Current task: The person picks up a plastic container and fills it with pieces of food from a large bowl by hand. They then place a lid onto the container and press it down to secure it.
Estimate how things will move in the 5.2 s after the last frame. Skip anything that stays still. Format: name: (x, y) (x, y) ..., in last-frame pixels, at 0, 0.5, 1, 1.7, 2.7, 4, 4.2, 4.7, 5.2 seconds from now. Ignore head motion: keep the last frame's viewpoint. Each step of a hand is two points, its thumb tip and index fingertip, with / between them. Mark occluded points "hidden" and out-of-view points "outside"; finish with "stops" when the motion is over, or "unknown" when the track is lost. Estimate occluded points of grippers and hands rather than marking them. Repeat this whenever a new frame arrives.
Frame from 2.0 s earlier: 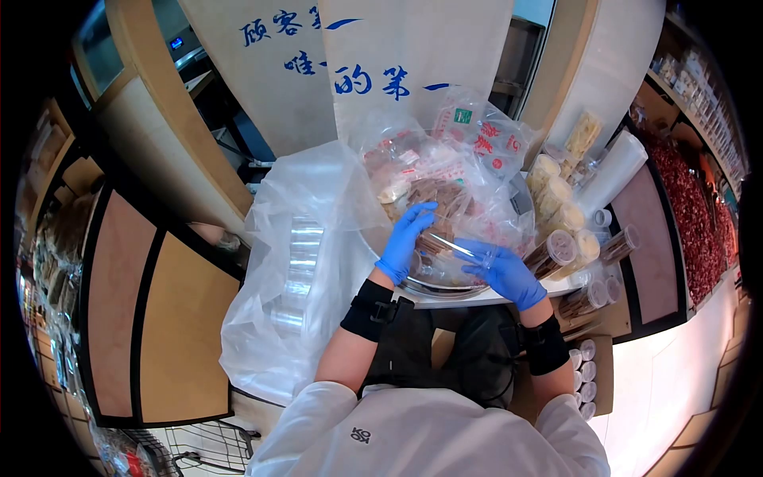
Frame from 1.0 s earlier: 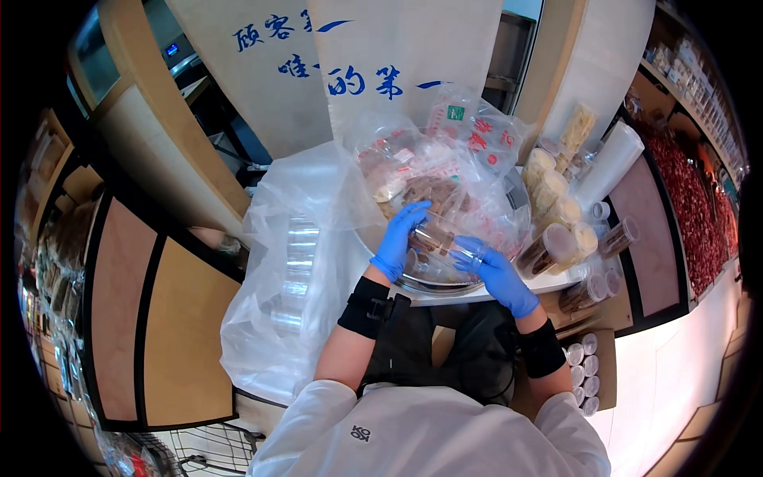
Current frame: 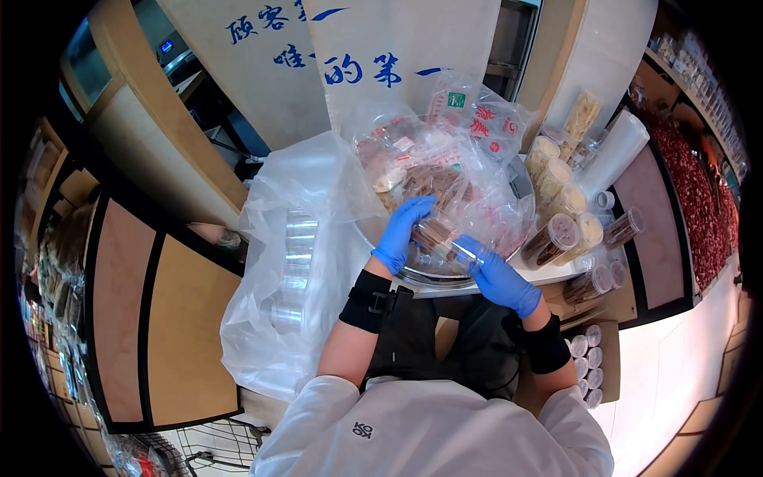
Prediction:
clear plastic jar: (448, 242) (450, 243) (452, 241) (451, 240) (480, 251) (407, 228) (407, 225) stops
left hand: (424, 203)/(434, 196) (424, 203)/(435, 197) (426, 204)/(438, 198) (421, 204)/(432, 191) (451, 218)/(463, 192) (379, 193)/(408, 192) stops
right hand: (474, 263)/(456, 244) (469, 265)/(455, 241) (469, 254)/(458, 228) (488, 255)/(459, 228) (512, 261)/(474, 235) (445, 214)/(446, 197) (438, 226)/(434, 212) (452, 202)/(464, 182) (447, 205)/(448, 186)

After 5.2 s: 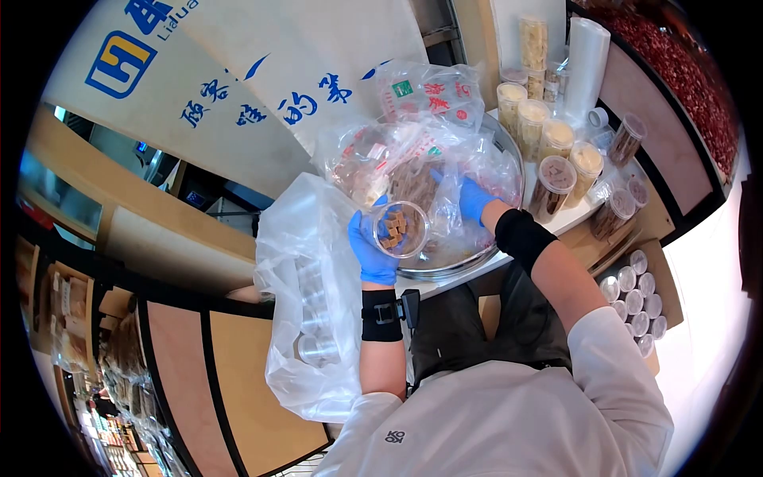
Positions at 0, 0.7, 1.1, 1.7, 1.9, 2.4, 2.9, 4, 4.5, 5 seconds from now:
clear plastic jar: (395, 228) (399, 224) (398, 223) (399, 224) (400, 223) (403, 223) (401, 226) (419, 208) stops
bunch of brown cinnamon sticks: hidden hidden hidden hidden hidden hidden hidden (474, 184) (459, 186) (441, 204)
brown cinnamon stick: hidden hidden hidden hidden hidden hidden hidden (483, 205) (450, 250) (450, 250)
left hand: (356, 213)/(385, 195) (358, 211)/(385, 194) (357, 211)/(384, 195) (358, 211)/(385, 195) (359, 211)/(386, 194) (359, 210)/(387, 194) (360, 210)/(387, 194) (373, 204)/(387, 195) stops
right hand: (438, 192)/(433, 172) (445, 208)/(446, 197) (454, 215)/(453, 195) (452, 216)/(455, 202) (453, 217)/(455, 206) (447, 214)/(445, 205) (440, 200)/(442, 192) (475, 159)/(464, 169) (464, 169)/(454, 170) (456, 202)/(440, 188)

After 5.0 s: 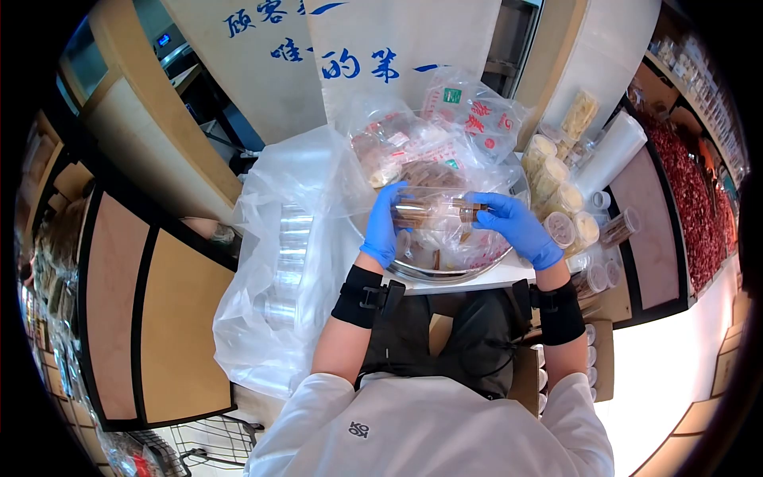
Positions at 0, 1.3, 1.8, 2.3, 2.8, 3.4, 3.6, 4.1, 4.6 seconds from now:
clear plastic jar: (430, 209) (436, 229) stops
bunch of brown cinnamon sticks: (463, 211) (429, 231) (422, 225) (427, 223) hidden hidden hidden hidden hidden
left hand: (392, 186)/(407, 182) (401, 191)/(420, 186) stops
right hand: (478, 215)/(466, 197) (448, 243)/(434, 218) (459, 241)/(447, 231) (457, 238)/(448, 221) (450, 246)/(440, 221) (451, 245)/(440, 221) (453, 241)/(444, 218) (458, 243)/(447, 226) (458, 243)/(453, 227)

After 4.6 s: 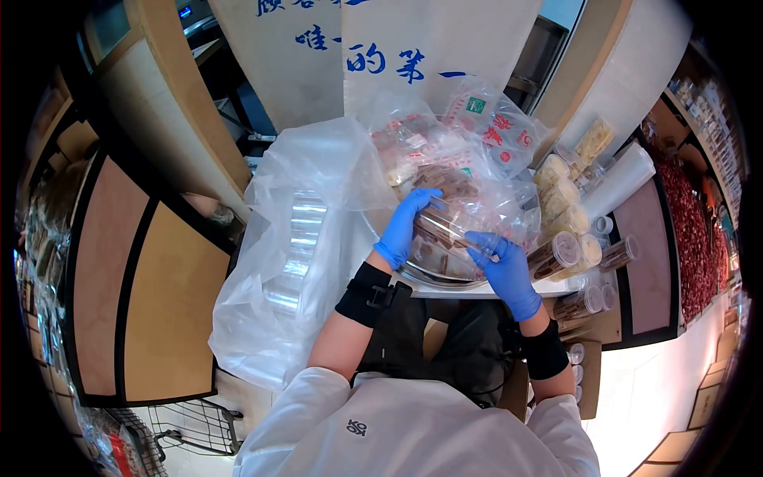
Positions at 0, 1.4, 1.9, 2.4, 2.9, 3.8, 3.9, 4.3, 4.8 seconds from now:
right hand: (473, 251)/(469, 235) (470, 249)/(464, 231) (464, 261)/(451, 237) (464, 271)/(446, 247) (466, 263)/(455, 237) (474, 260)/(463, 234) (480, 255)/(473, 230) (493, 249)/(468, 229) (498, 242)/(473, 220)

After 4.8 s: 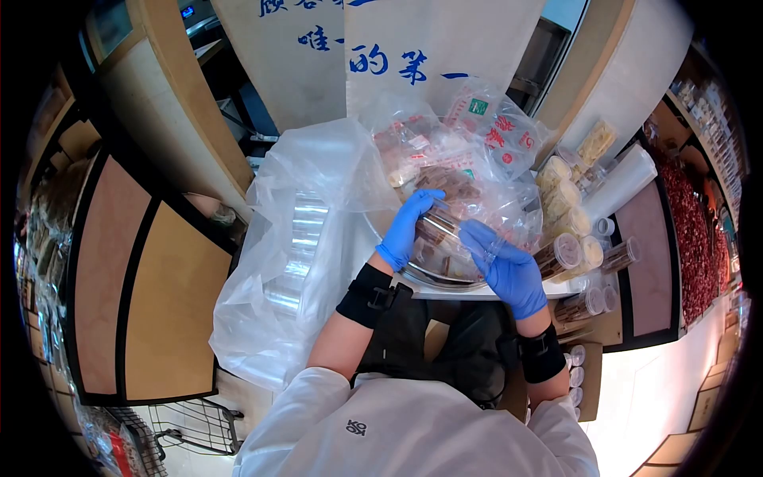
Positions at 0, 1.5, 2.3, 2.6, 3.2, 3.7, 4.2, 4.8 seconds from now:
clear plastic jar: (459, 233) (448, 211) (450, 212) (450, 213) (449, 210) (452, 226) (462, 234) (452, 232)
brown cinnamon stick: (445, 265) (445, 263) (475, 253) (512, 245) (543, 207) (471, 227) hidden hidden
left hand: (427, 197)/(443, 191) (405, 187)/(421, 180) (407, 187)/(422, 180) (408, 187)/(423, 180) (406, 187)/(423, 181) (414, 190)/(428, 184) (428, 198)/(442, 191) (422, 193)/(442, 191)
right hand: (500, 244)/(475, 221) (456, 267)/(447, 264) (467, 256)/(468, 251) (497, 243)/(503, 235) (546, 211)/(547, 201) (485, 236)/(476, 218) (476, 240)/(466, 225) (482, 250)/(462, 223)

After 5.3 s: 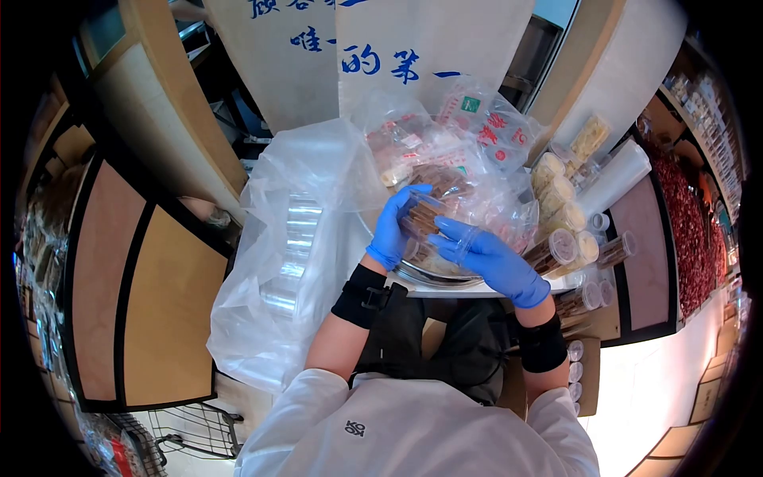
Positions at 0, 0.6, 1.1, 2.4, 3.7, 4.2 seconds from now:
clear plastic jar: (438, 224) (438, 218) (434, 204) (427, 195) (446, 225) (451, 225)
left hand: (408, 191)/(429, 186) (405, 189)/(424, 185) (386, 183)/(410, 179) (376, 182)/(400, 177) (410, 191)/(424, 183) (415, 193)/(427, 186)
right hand: (451, 249)/(439, 223) (471, 230)/(461, 213) (439, 258)/(431, 254) (462, 235)/(476, 228) (456, 238)/(450, 215) (466, 232)/(461, 210)

